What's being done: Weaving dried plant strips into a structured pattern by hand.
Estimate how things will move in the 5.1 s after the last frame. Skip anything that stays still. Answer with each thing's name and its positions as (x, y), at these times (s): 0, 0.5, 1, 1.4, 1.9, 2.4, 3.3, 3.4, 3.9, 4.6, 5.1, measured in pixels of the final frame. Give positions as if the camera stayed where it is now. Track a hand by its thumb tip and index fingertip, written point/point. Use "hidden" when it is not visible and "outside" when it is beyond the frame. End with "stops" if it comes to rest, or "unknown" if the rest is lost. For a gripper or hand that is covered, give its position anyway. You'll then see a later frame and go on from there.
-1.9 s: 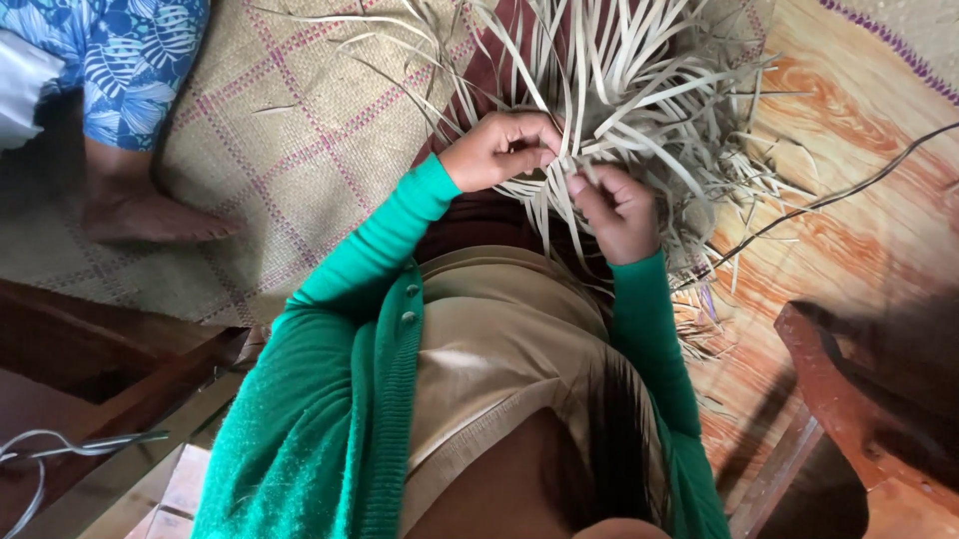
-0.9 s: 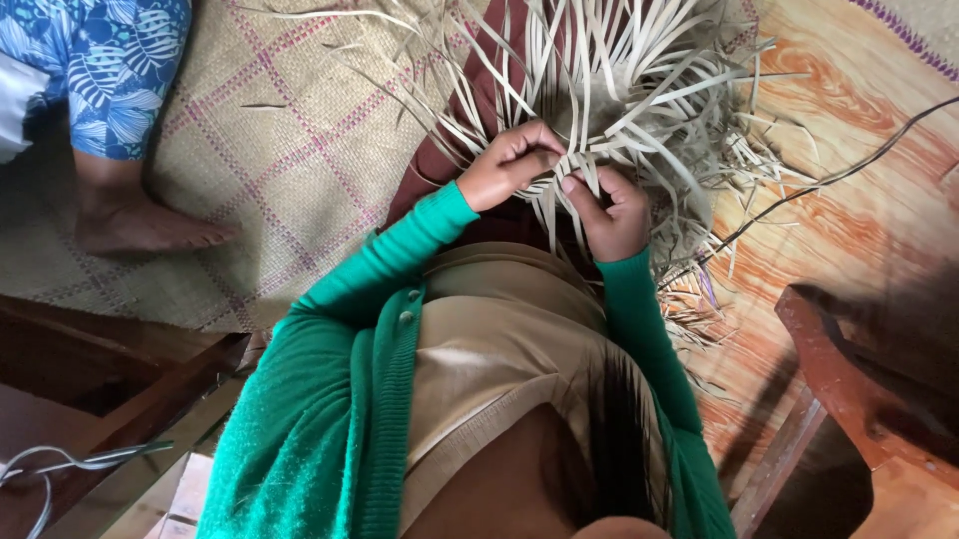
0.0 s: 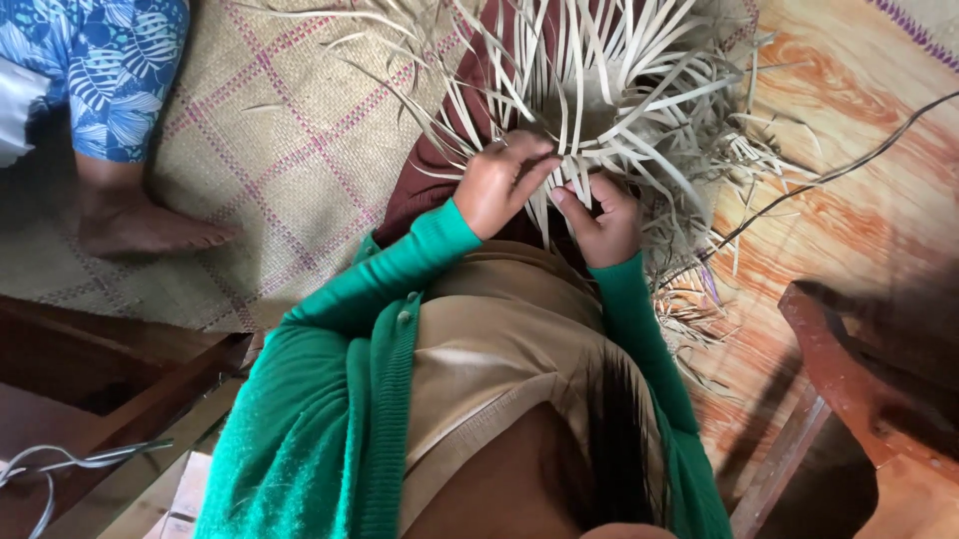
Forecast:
short pale dried strip: hidden hidden hidden hidden hidden (355, 130) (351, 164) (350, 170) (346, 207) stops
left hand: (559, 163)/(550, 152) (562, 166)/(555, 167) (564, 173)/(559, 171) (584, 163)/(586, 155) (537, 160)/(542, 150) (318, 118)/(294, 158) (554, 133)/(544, 140) (551, 136)/(550, 138) (540, 153)/(556, 149) (554, 155)/(563, 156) (556, 174)/(572, 168)
right hand: (552, 191)/(565, 191) (551, 193)/(563, 192) (602, 173)/(608, 168) (536, 216)/(526, 204) (607, 136)/(615, 143) (610, 145)/(618, 149) (604, 147)/(616, 145) (601, 147)/(614, 145) (608, 155)/(613, 142) (644, 199)/(643, 180) (604, 174)/(589, 165)

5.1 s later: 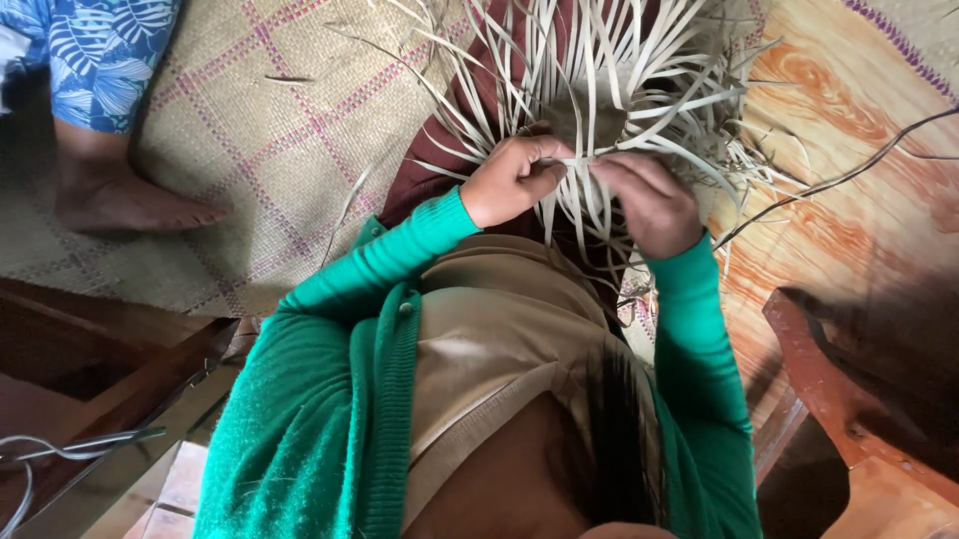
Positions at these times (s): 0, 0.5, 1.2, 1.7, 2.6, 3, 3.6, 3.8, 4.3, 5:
left hand: (559, 173)/(575, 168) (557, 166)/(573, 166) (571, 167)/(564, 172) (575, 172)/(557, 185) (561, 166)/(560, 166) (570, 157)/(561, 175) (586, 168)/(567, 171) (570, 179)/(573, 164) (573, 168)/(582, 154) (556, 138)/(562, 156)
right hand: (609, 176)/(594, 166) (556, 206)/(581, 197) (633, 125)/(613, 95) (585, 142)/(584, 135) (588, 228)/(602, 212) (569, 191)/(578, 192) (601, 167)/(582, 141) (604, 148)/(608, 93) (588, 144)/(582, 142) (561, 188)/(565, 183)

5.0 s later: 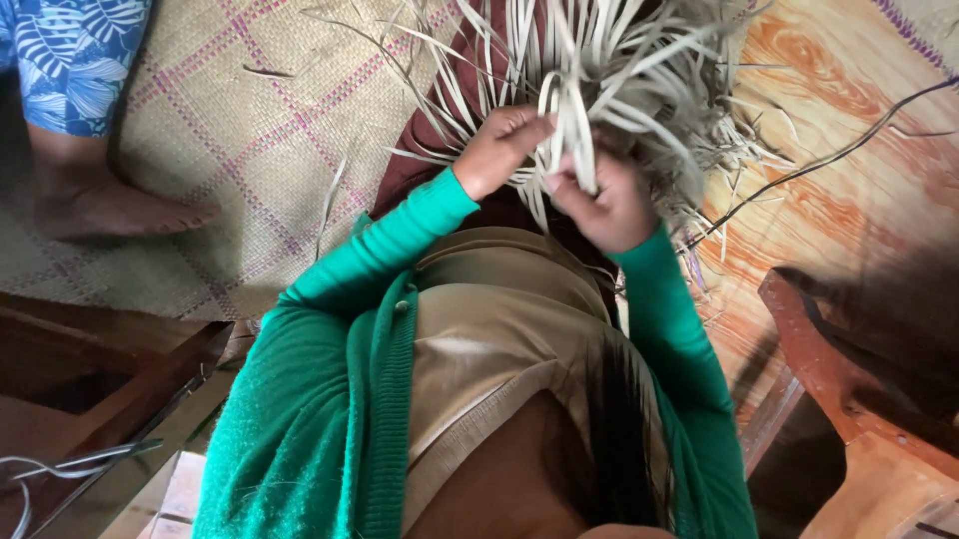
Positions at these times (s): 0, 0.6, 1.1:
left hand: (546, 124)/(553, 142) (567, 139)/(570, 147) (574, 156)/(568, 154)
right hand: (552, 176)/(556, 171) (567, 177)/(585, 173) (604, 149)/(597, 128)

